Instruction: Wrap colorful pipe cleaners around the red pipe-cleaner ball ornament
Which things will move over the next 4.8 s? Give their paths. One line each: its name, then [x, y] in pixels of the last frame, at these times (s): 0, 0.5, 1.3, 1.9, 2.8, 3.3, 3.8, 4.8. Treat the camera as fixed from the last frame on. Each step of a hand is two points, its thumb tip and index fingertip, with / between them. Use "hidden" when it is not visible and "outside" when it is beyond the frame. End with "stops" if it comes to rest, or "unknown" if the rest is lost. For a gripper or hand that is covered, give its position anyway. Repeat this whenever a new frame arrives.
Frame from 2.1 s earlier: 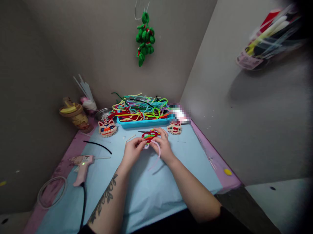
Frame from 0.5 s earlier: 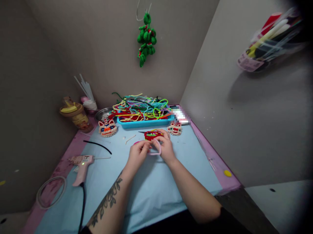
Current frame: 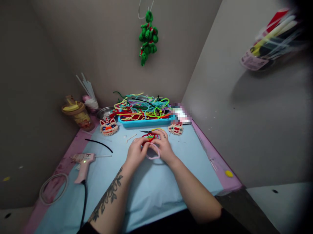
red pipe-cleaner ornament with green stripes: [150, 138] [150, 143] [149, 141] [146, 139] [156, 136] [153, 141] stops
light pink pipe cleaner: [157, 154] [157, 148] [156, 148] [151, 152] [150, 142] [153, 152] [151, 150] hidden
left hand: [148, 143]/[150, 141] [148, 142]/[149, 146] [151, 142]/[146, 141] [146, 139]/[139, 136] [148, 142]/[147, 140] [148, 142]/[149, 144] [143, 139]/[145, 142] [147, 142]/[148, 143]
right hand: [149, 145]/[150, 146] [152, 143]/[150, 144] [155, 142]/[153, 142] [150, 145]/[148, 142] [154, 140]/[156, 143] [154, 140]/[156, 144] [164, 131]/[157, 133] [155, 138]/[154, 141]

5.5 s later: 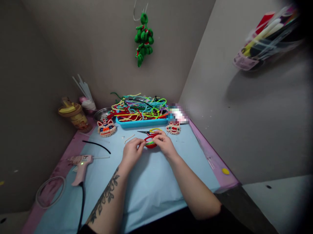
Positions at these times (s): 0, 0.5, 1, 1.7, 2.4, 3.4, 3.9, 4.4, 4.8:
light pink pipe cleaner: hidden [150, 155] [151, 150] [151, 155] [139, 159] [141, 160] [141, 159] stops
right hand: [153, 139]/[153, 141] [151, 140]/[152, 142] [151, 140]/[152, 142] [152, 140]/[152, 142] [151, 140]/[152, 142] [153, 140]/[151, 139] [149, 145]/[145, 146] [149, 145]/[146, 147] [153, 139]/[152, 139]

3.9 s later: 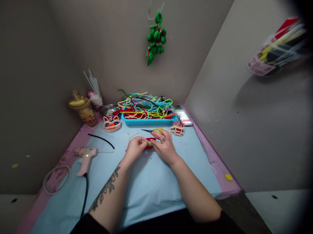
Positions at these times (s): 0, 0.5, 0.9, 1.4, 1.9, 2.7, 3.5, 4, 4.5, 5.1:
red pipe-cleaner ornament with green stripes: [150, 142] [150, 143] [149, 140] [153, 141] [151, 140] [153, 139] [157, 136] [153, 139] [151, 139] [151, 138]
light pink pipe cleaner: [144, 156] [145, 155] [145, 154] [149, 154] [149, 144] [148, 151] [147, 132] [145, 133] [145, 133] [143, 138]
left hand: [147, 142]/[148, 144] [147, 143]/[148, 145] [146, 139]/[146, 141] [150, 140]/[150, 143] [149, 140]/[150, 142] [147, 138]/[148, 137] [141, 134]/[140, 135] [140, 133]/[138, 134] [142, 133]/[139, 134] [144, 138]/[145, 137]
right hand: [153, 144]/[149, 144] [153, 143]/[150, 144] [158, 138]/[156, 137] [154, 138]/[156, 143] [152, 141]/[151, 140] [157, 138]/[156, 140] [162, 135]/[161, 138] [157, 138]/[156, 140] [155, 138]/[154, 141] [155, 139]/[154, 141]

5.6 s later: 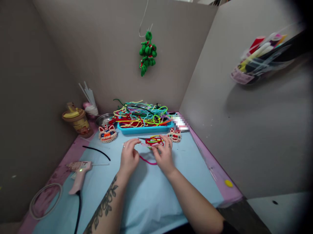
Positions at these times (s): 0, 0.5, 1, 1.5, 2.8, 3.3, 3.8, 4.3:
red pipe-cleaner ornament with green stripes: [153, 142] [151, 143] [153, 143] [152, 143] [149, 145] [150, 150] stops
light pink pipe cleaner: [143, 144] [154, 156] [150, 159] [143, 162] [143, 153] [143, 145] [145, 147] [148, 147]
left hand: [137, 149]/[142, 143] [163, 171]/[168, 172] [122, 148]/[138, 141] [146, 148]/[147, 148] [151, 153]/[150, 153] [147, 150]/[149, 149] stops

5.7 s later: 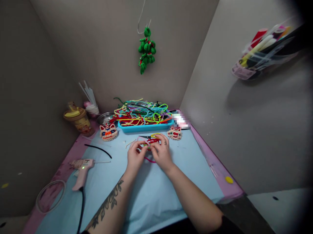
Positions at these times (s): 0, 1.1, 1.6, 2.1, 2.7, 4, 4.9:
red pipe-cleaner ornament with green stripes: [149, 144] [151, 147] [151, 148] [151, 146] [151, 146] [151, 149] [150, 151]
left hand: [147, 146]/[146, 144] [149, 149]/[149, 146] [150, 150]/[150, 149] [149, 149]/[150, 148] [149, 146]/[148, 150] [149, 149]/[150, 150] [146, 149]/[147, 152]

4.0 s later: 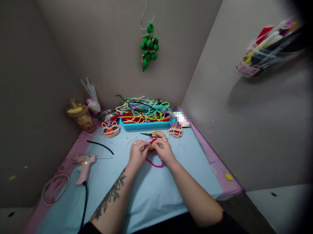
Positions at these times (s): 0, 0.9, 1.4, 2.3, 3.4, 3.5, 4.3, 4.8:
right hand: [154, 143]/[152, 146] [150, 148]/[150, 150] [157, 140]/[154, 139] [153, 143]/[153, 146] [156, 141]/[155, 144] [156, 141]/[155, 143] [156, 140]/[156, 144] [155, 143]/[154, 142]

